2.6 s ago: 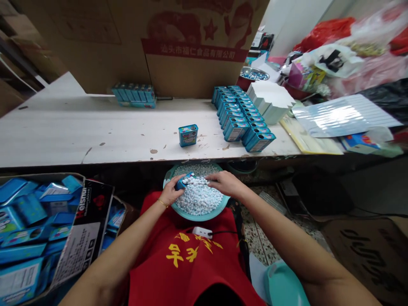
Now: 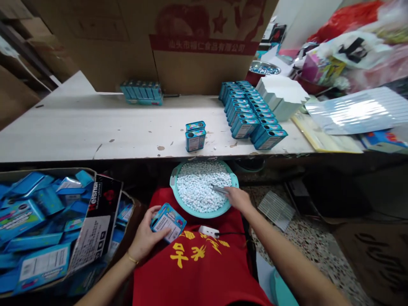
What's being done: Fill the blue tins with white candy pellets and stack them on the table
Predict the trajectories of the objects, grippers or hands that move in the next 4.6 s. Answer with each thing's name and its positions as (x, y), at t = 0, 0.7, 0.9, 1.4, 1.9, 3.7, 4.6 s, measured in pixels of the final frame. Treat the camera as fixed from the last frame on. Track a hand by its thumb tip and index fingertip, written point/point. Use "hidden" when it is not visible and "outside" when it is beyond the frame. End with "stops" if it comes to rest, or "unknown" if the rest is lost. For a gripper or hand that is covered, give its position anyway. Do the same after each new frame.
narrow metal scoop: (220, 190) (210, 173) (208, 175) (209, 173) (212, 187) hidden (202, 176)
blue candy tin: (169, 223) (189, 176) (195, 176) (195, 177) (194, 184) (195, 184) (192, 178)
left hand: (168, 225)/(160, 206) (192, 181)/(188, 171) (196, 181)/(196, 171) (195, 182)/(194, 172) (194, 180)/(189, 177) (194, 181)/(189, 174) (194, 184)/(192, 173)
right hand: (226, 194)/(223, 190) (222, 181)/(217, 176) (220, 179)/(215, 176) (220, 173)/(219, 172) (214, 191)/(211, 186) unknown

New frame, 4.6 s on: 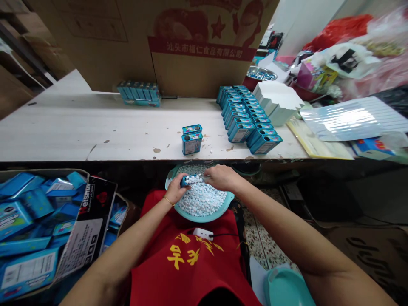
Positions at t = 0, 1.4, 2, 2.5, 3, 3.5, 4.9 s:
narrow metal scoop: (198, 179) (203, 180) (200, 181) (222, 176) (220, 183) (223, 159) (226, 119)
blue candy tin: (192, 144) (192, 144) (192, 144) (192, 144) (192, 144) (194, 133) hidden
blue candy tin: (187, 181) (184, 181) (187, 183) (195, 177) (190, 150) (194, 142) hidden
left hand: (190, 187)/(188, 176) (188, 187)/(185, 177) (188, 188)/(186, 178) (196, 180)/(191, 169) (192, 157)/(180, 140) (191, 150)/(190, 128) unknown
right hand: (206, 180)/(205, 178) (216, 187)/(211, 182) (208, 182)/(208, 180) (234, 183)/(230, 178) (232, 190)/(227, 184) (229, 167)/(227, 164) (215, 130)/(214, 130)

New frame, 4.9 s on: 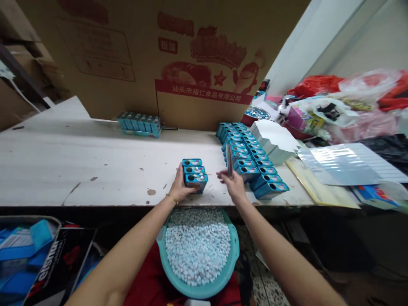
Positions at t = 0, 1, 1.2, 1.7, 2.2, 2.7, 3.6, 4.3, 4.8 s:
narrow metal scoop: (229, 161) (215, 229) (206, 242) (215, 243) (206, 236) (206, 236) hidden (206, 236) (204, 237)
blue candy tin: hidden outside outside (179, 248) (179, 242) (188, 232) (183, 237) (186, 232) (188, 233)
right hand: (219, 172)/(217, 171) (216, 244)/(213, 237) (214, 254)/(210, 243) (224, 251)/(221, 246) (211, 242)/(208, 232) (220, 242)/(214, 235) unknown

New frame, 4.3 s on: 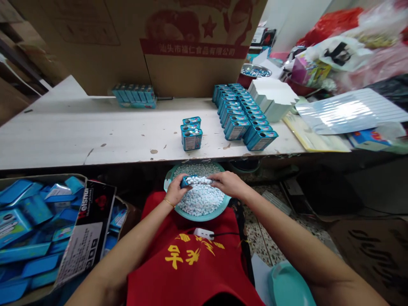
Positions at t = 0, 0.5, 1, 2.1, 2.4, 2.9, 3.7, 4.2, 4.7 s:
narrow metal scoop: (201, 180) (200, 179) (213, 192) (199, 179) (209, 179) (205, 190) (200, 182) (206, 180) (220, 179)
blue candy tin: (186, 182) (188, 182) (184, 187) (189, 182) (184, 180) (187, 190) (187, 183) (184, 184) (192, 156)
left hand: (191, 187)/(188, 176) (192, 187)/(190, 177) (186, 184)/(181, 178) (192, 187)/(189, 177) (186, 185)/(181, 176) (187, 185)/(182, 180) (191, 189)/(188, 178) (189, 189)/(184, 179) (195, 158)/(189, 148)
right hand: (213, 184)/(208, 180) (206, 179)/(208, 179) (218, 195)/(216, 192) (207, 180)/(205, 178) (221, 183)/(219, 180) (204, 193)/(202, 188) (208, 183)/(206, 181) (217, 182)/(214, 179) (231, 186)/(227, 182)

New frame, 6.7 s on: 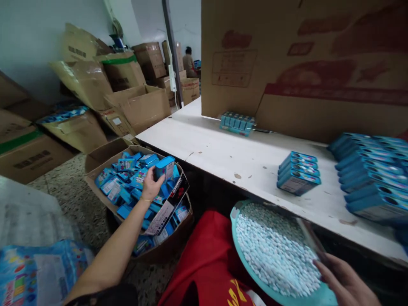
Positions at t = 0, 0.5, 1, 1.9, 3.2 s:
narrow metal scoop: (312, 241) (286, 252) (303, 269) (297, 243) (317, 253)
blue candy tin: (164, 168) (221, 226) (219, 257) (254, 223) (252, 221)
left hand: (165, 175)/(158, 165) (218, 223)/(214, 210) (213, 260)/(229, 236) (253, 227)/(246, 209) (253, 229)/(250, 214)
right hand: (317, 263)/(316, 252) (299, 274)/(292, 262) (324, 291)/(316, 285) (309, 260)/(303, 255) (340, 273)/(327, 263)

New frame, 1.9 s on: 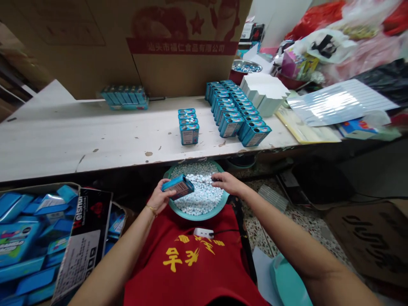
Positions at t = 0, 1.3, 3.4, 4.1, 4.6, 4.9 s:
narrow metal scoop: (205, 179) (214, 178) (204, 189) (196, 179) (193, 179) (208, 179)
blue candy tin: (178, 187) (177, 187) (187, 187) (179, 183) stops
left hand: (176, 192)/(170, 181) (179, 192)/(175, 182) (188, 190)/(185, 183) (181, 189)/(178, 180) stops
right hand: (212, 185)/(211, 184) (224, 181)/(220, 179) (204, 191)/(201, 187) (208, 182)/(203, 178) (199, 179)/(199, 177) (218, 182)/(216, 180)

